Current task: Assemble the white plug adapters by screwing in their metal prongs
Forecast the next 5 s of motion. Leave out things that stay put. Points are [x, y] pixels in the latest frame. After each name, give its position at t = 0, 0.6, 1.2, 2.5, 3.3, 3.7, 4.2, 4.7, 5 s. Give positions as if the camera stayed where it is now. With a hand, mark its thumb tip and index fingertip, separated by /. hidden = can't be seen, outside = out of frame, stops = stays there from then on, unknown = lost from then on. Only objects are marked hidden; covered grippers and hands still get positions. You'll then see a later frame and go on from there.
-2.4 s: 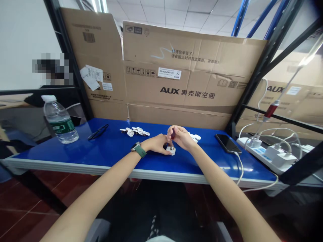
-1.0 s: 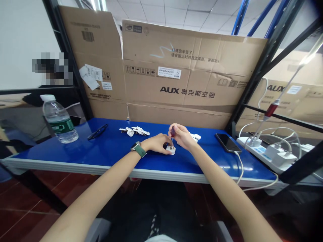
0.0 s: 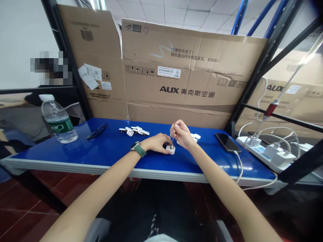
small purple-handled screwdriver: [174, 137] [174, 137] [178, 134] [180, 132] [182, 132] hidden hidden hidden hidden
white plug base with metal prongs: [171, 149] [171, 149] [171, 149] [171, 149] [171, 149] [167, 126] [167, 130] [167, 132] [164, 131]
white plastic plug cover: [171, 152] [171, 152] [171, 152] [171, 152] [171, 152] [169, 127] [170, 131] [169, 133] [172, 129]
left hand: [171, 154]/[172, 149] [171, 153]/[172, 149] [174, 150]/[174, 146] [167, 143]/[166, 144] [172, 154]/[175, 149] [171, 131]/[170, 124] [171, 135]/[170, 128] [171, 138]/[167, 131] [168, 135]/[166, 129]
right hand: [175, 125]/[178, 127] [175, 125]/[178, 127] [183, 119]/[186, 122] [183, 119]/[183, 120] [183, 118]/[182, 120] [173, 125]/[174, 125] [169, 132]/[171, 130] [169, 134]/[170, 131] [171, 131]/[171, 125]

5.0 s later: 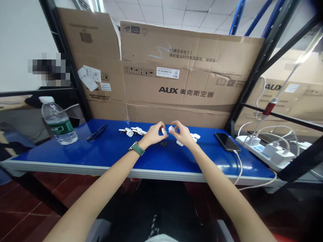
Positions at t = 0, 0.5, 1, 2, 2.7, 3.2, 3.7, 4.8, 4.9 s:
white plug base with metal prongs: [164, 131] [156, 136] [153, 135] [145, 133] stops
white plastic plug cover: [171, 129] [175, 136] [177, 138] [181, 136] stops
left hand: [168, 136]/[165, 130] [158, 138]/[158, 136] [150, 139]/[152, 137] [162, 137]/[167, 135] stops
right hand: [170, 131]/[171, 125] [176, 139]/[171, 135] [178, 141]/[174, 138] [186, 137]/[181, 134] [167, 136]/[163, 132] [167, 139]/[163, 133] stops

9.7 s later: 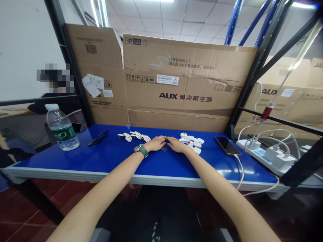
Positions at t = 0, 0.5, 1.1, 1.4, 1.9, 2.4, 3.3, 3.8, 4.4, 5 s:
small purple-handled screwdriver: [189, 143] [188, 141] [187, 139] [187, 135] [191, 135] [191, 135] [188, 132] [185, 133] [179, 136] [172, 144]
white plug base with metal prongs: [184, 134] [184, 134] [184, 134] [184, 134] [184, 134] [184, 134] [180, 133] [170, 139] [172, 157] [171, 156]
white plastic plug cover: [184, 136] [184, 136] [184, 136] [184, 136] [184, 136] [184, 136] [180, 135] [177, 143] [172, 161] [171, 159]
left hand: [166, 143]/[168, 140] [166, 142]/[168, 140] [152, 145]/[154, 136] [146, 143]/[151, 138] [153, 140]/[156, 135] [152, 142]/[154, 139] [149, 141]/[152, 141] [169, 148]/[169, 137] [170, 163]/[175, 156] [171, 163]/[173, 155]
right hand: [168, 144]/[164, 138] [170, 141]/[165, 138] [185, 145]/[184, 141] [188, 135]/[185, 135] [189, 138]/[184, 135] [187, 136]/[184, 135] [180, 134]/[181, 131] [168, 141]/[169, 136] [184, 119]/[183, 127] [173, 127]/[178, 138]

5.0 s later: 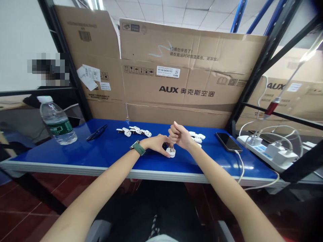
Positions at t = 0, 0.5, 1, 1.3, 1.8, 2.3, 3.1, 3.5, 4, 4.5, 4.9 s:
right hand: [174, 121]/[179, 133] [172, 124]/[177, 135] [172, 124]/[175, 133] [171, 132]/[175, 136] [173, 131]/[173, 133] [174, 124]/[171, 130] [173, 126]/[172, 129] [176, 124]/[176, 127] [173, 126]/[173, 129] [174, 123]/[170, 127] [171, 127]/[169, 130]

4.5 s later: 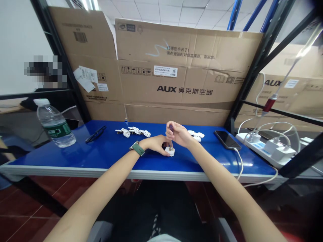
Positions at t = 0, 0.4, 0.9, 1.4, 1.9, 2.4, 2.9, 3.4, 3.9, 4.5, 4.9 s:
small purple-handled screwdriver: [171, 135] [170, 136] [174, 131] [176, 129] hidden hidden hidden hidden hidden hidden hidden
white plug base with metal prongs: [170, 151] [170, 151] [170, 150] [170, 150] [170, 150] [170, 150] [170, 150] [170, 150] [170, 150] [165, 126] [165, 133]
white plastic plug cover: [170, 154] [170, 154] [170, 154] [170, 154] [170, 154] [170, 154] [170, 154] [170, 154] [170, 154] [168, 127] [167, 133]
left hand: [170, 157]/[173, 150] [170, 157]/[172, 150] [170, 158]/[172, 150] [173, 144]/[172, 143] [164, 142]/[164, 142] [163, 144]/[164, 143] [163, 140]/[164, 142] [161, 139]/[164, 141] [171, 158]/[175, 151] [170, 133]/[168, 124] [171, 141]/[168, 131]
right hand: [172, 123]/[169, 127] [170, 126]/[168, 130] [176, 119]/[173, 122] [179, 118]/[178, 122] [171, 137]/[171, 136] [171, 147]/[169, 148] [169, 146]/[166, 148] [168, 142]/[167, 143] [176, 134]/[174, 132] [169, 130]/[170, 129] [168, 136]/[169, 132]

